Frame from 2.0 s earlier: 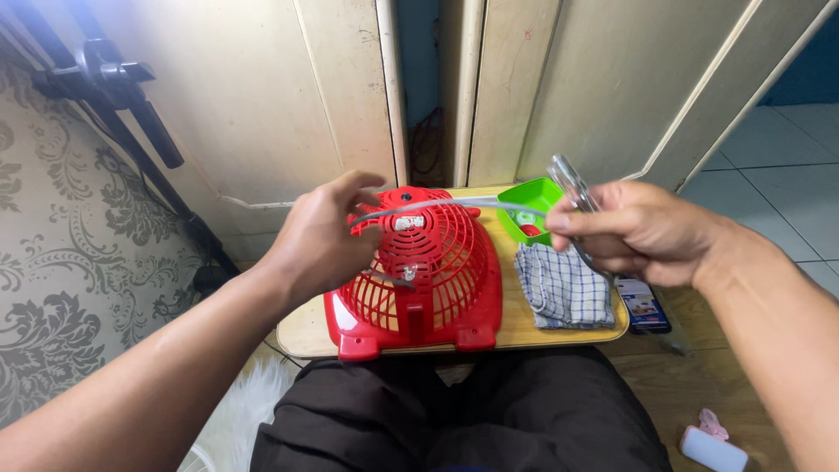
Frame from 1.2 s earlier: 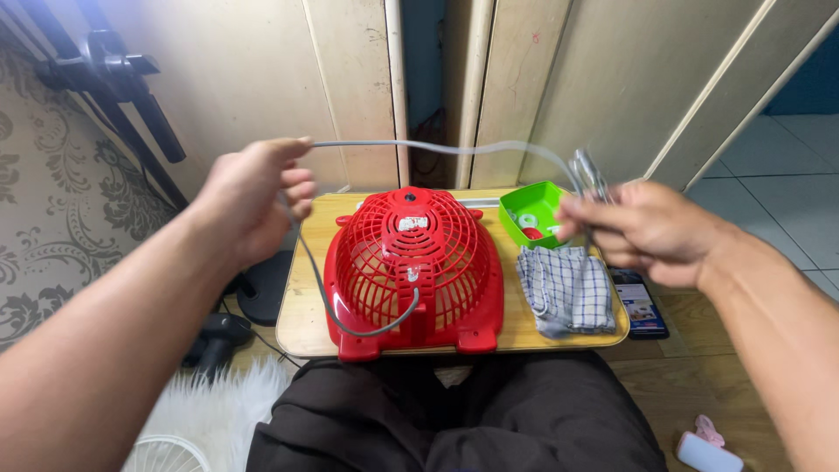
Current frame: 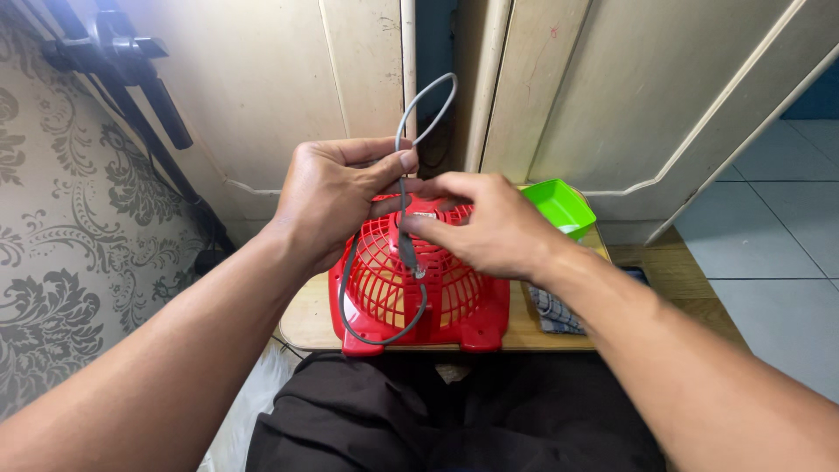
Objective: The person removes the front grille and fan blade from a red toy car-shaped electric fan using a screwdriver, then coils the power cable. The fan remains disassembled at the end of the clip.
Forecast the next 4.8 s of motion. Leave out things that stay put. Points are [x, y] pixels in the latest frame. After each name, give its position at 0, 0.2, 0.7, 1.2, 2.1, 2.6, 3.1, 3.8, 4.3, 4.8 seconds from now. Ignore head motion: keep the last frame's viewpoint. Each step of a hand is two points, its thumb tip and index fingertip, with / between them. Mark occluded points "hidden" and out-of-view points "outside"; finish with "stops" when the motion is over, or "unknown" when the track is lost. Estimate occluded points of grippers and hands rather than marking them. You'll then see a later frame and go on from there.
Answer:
grey power cable with plug: [399, 164] [398, 164] [404, 149] [434, 144] [386, 184] [353, 229] [361, 195] [375, 225] [346, 229] [402, 189]
clear-handled screwdriver: [541, 209] [539, 219] [534, 251] stops
left hand: [405, 153]/[414, 149] [391, 144]/[404, 155] [423, 187]/[412, 71] [436, 140]/[428, 192] [384, 112]/[417, 111] [363, 107]/[374, 140] [327, 75]/[362, 38] [415, 163]/[407, 122] [338, 89]/[339, 108] [249, 82]/[260, 80]
right hand: [419, 230]/[423, 200] [414, 205]/[409, 207] [485, 182]/[471, 186] [485, 122]/[486, 116] [441, 144]/[437, 131] [439, 158]/[478, 89] [419, 149]/[400, 148] [422, 208]/[416, 196] [413, 137]/[432, 126] [415, 183]/[397, 210]

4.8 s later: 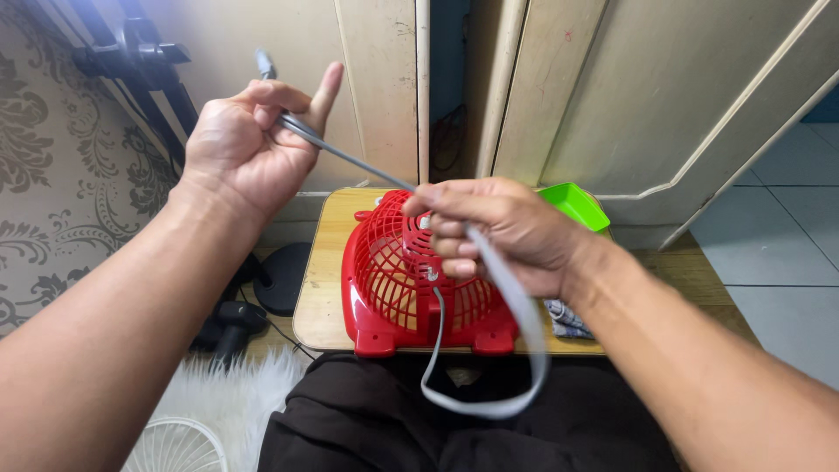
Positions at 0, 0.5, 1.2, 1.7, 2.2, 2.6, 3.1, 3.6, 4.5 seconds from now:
grey power cable with plug: [413, 191] [395, 201] [438, 103] [374, 181] [359, 199] [342, 191] [365, 214] [408, 196] [389, 190]
left hand: [264, 84]/[275, 82] [379, 110]/[370, 120] [399, 188]/[398, 208] [317, 104]/[350, 124] [301, 101]/[346, 92] [275, 53]/[331, 58] [326, 50]/[434, 84] [410, 235]/[360, 277] [394, 206]/[383, 215]
right hand: [426, 186]/[408, 213] [425, 185]/[437, 192] [485, 90]/[484, 88] [409, 188]/[388, 183] [405, 216]/[386, 216] [394, 211]/[409, 230] [429, 219]/[448, 236] [449, 176]/[434, 179] [409, 201]/[412, 194]

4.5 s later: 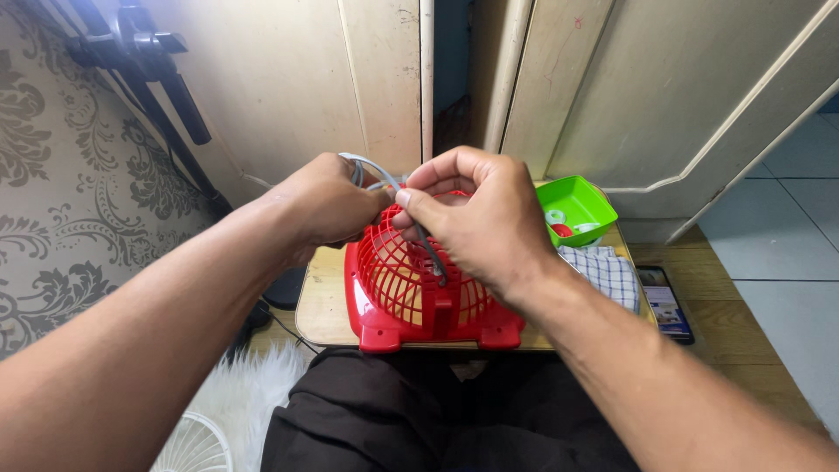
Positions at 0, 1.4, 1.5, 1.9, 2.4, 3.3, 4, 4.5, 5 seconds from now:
grey power cable with plug: [388, 184] [401, 196] [403, 188] [427, 210] [435, 205] [438, 208] [431, 202] [410, 200] [419, 201]
left hand: [394, 200]/[382, 209] [379, 109]/[412, 169] [381, 100]/[436, 164] [399, 117]/[378, 207] [409, 132]/[440, 150] [412, 162]/[425, 178] [417, 148]/[419, 178] [392, 158]/[409, 175] [397, 150]/[414, 166]
right hand: [407, 195]/[411, 188] [443, 145]/[428, 139] [420, 148]/[409, 130] [442, 171]/[422, 179] [468, 154]/[450, 163] [471, 143]/[455, 148] [471, 149]/[459, 145] [490, 128]/[488, 132] [450, 150]/[438, 162]

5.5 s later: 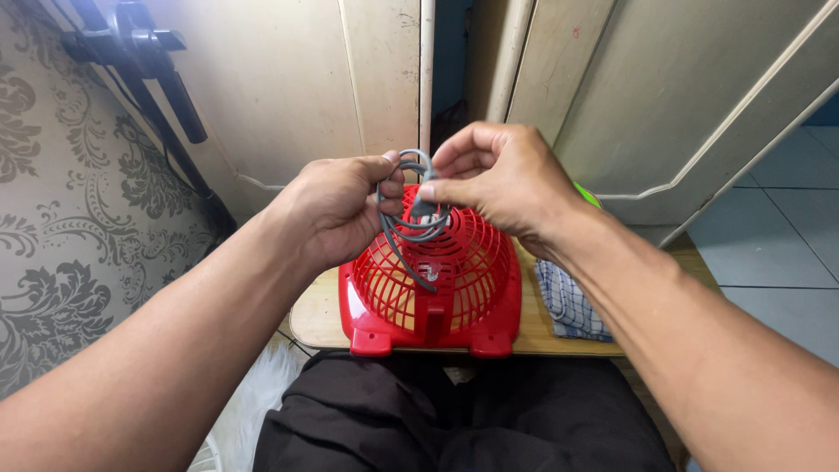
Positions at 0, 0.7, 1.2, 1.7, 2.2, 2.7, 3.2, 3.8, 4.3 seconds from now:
grey power cable with plug: [413, 202] [408, 194] [413, 210] [425, 193] [429, 194] [420, 200] [396, 186] [317, 256] [322, 295]
left hand: [393, 152]/[404, 164] [390, 138]/[388, 156] [386, 162]/[391, 173] [387, 188]/[414, 175] [394, 209]/[411, 198] [400, 194]/[411, 202] [377, 191]/[380, 193] [318, 260]/[326, 257] [318, 260]/[291, 299]
right hand: [427, 194]/[437, 171] [458, 194]/[424, 187] [470, 198]/[446, 212] [459, 176]/[443, 189] [451, 195]/[445, 198] [439, 199]/[435, 207] [488, 160]/[487, 137] [460, 232]/[478, 203] [454, 241]/[474, 210]

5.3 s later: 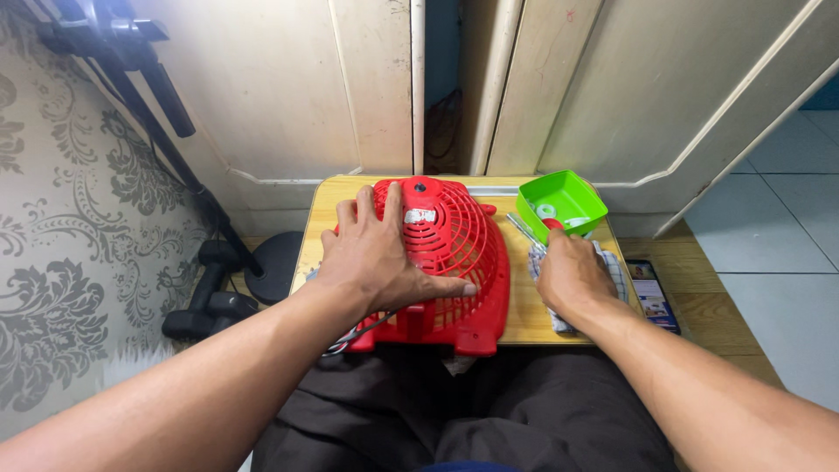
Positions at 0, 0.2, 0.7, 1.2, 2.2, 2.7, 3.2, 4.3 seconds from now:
red plastic fan body: [419, 262] [419, 252] [412, 232] [407, 234] stops
clear-handled screwdriver: [527, 233] [520, 244] [538, 217] [512, 256] [486, 265] [472, 263] hidden hidden
left hand: [468, 299]/[387, 184] [472, 281]/[384, 174] [444, 283]/[393, 150] [455, 316]/[408, 186] [422, 253]/[380, 206] [420, 252]/[350, 199] stops
right hand: [547, 263]/[553, 249] [540, 273]/[546, 256] [517, 252]/[525, 246] [491, 277]/[494, 271] [477, 292]/[484, 285] [454, 290]/[473, 283] [451, 254]/[483, 267] [456, 268]/[506, 284]

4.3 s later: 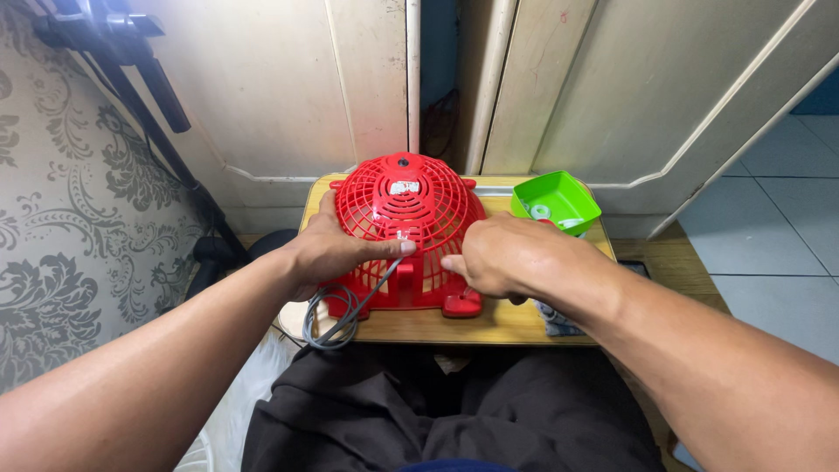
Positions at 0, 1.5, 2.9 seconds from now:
left hand: [410, 251]/[347, 194] [416, 299]/[396, 183] [412, 290]/[385, 182]
right hand: [448, 264]/[497, 281] [474, 260]/[467, 252] [454, 267]/[486, 277]

